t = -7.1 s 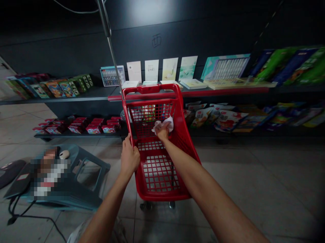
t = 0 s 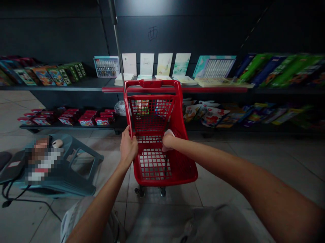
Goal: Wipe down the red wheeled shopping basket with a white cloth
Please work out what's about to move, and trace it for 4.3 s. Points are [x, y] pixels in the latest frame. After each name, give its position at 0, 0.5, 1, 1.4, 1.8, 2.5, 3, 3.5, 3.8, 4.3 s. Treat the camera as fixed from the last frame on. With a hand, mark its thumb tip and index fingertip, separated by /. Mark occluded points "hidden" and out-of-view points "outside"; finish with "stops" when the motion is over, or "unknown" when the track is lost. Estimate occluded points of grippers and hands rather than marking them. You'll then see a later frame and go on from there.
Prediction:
red wheeled shopping basket: [157, 135] [157, 134] [158, 136] [157, 137] [155, 137] [163, 132] [173, 131] [174, 127] [175, 125] [172, 127]
white cloth: hidden [167, 123] [171, 118] [175, 113] [168, 141] [178, 127] [206, 132] [180, 143] [150, 157] [199, 137]
left hand: [134, 136]/[130, 124] [134, 136]/[131, 124] [133, 136]/[130, 124] [132, 135]/[129, 124] [132, 127]/[131, 122] [161, 165]/[156, 167] [156, 157]/[151, 161] [154, 149]/[148, 157] [150, 150]/[146, 157] [142, 145]/[136, 155]

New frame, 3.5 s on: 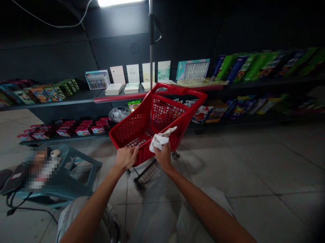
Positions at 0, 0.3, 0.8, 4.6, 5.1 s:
white cloth: [160, 140] [137, 155] [179, 133] [181, 127] [161, 139]
left hand: [138, 147]/[135, 155] [135, 149]/[133, 156] [128, 146]/[125, 155] [112, 140]/[113, 146] [112, 139]/[113, 145]
right hand: [154, 146]/[157, 137] [137, 163]/[132, 157] [175, 139]/[177, 132] [180, 132]/[183, 126] unknown

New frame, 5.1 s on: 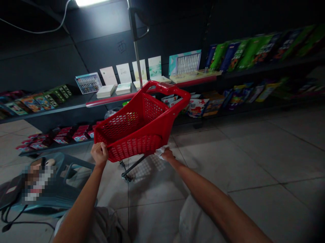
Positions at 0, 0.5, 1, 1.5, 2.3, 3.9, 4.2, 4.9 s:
red wheeled shopping basket: [140, 126] [140, 125] [139, 126] [135, 124] [132, 125] [118, 130] [117, 131] [114, 133]
white cloth: [155, 139] [139, 151] [183, 122] [172, 121] [174, 123] [150, 91] [155, 93] [124, 140]
left hand: [103, 144]/[106, 150] [102, 144]/[106, 148] [101, 144]/[100, 140] [111, 136]/[105, 129] [124, 132]/[125, 132] [131, 145]/[122, 135] [128, 146]/[119, 135] [123, 146]/[115, 137]

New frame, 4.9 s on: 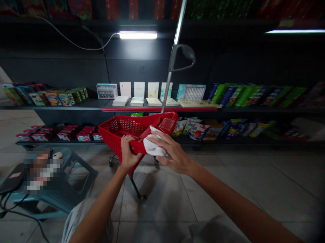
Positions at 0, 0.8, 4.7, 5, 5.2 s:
red wheeled shopping basket: [135, 137] [135, 138] [108, 141] [109, 141] [115, 140]
white cloth: [155, 143] [161, 126] [117, 138] [112, 139] [119, 139]
left hand: [141, 150]/[135, 141] [129, 153]/[123, 141] [84, 149]/[94, 147] [77, 145]/[88, 145] [76, 143]/[88, 142]
right hand: [154, 156]/[146, 139] [163, 131]/[157, 126] [118, 125]/[115, 134] [112, 128]/[112, 140] [117, 133]/[117, 136]

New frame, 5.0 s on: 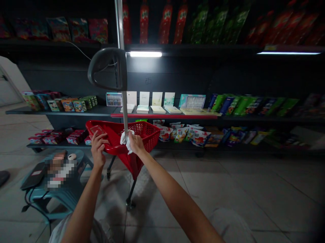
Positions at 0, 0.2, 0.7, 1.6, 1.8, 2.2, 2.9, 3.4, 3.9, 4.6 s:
red wheeled shopping basket: [127, 142] [131, 141] [143, 140] [147, 137] [147, 138] [148, 136] [149, 134] stops
white cloth: [127, 140] [132, 141] [152, 142] [153, 138] [153, 138] [173, 140] [148, 138] [149, 140] [163, 141] [140, 147]
left hand: [103, 144]/[110, 144] [102, 142]/[109, 142] [104, 134]/[111, 133] [139, 144]/[132, 138] [139, 143]/[132, 137] [139, 141]/[131, 136] stops
right hand: [128, 131]/[127, 142] [132, 135]/[131, 139] [151, 138]/[150, 138] [154, 140]/[153, 135] [156, 140]/[153, 134] [175, 141]/[175, 136] [145, 145]/[151, 136] [155, 144]/[151, 137] [162, 142]/[165, 139] [140, 150]/[137, 145]

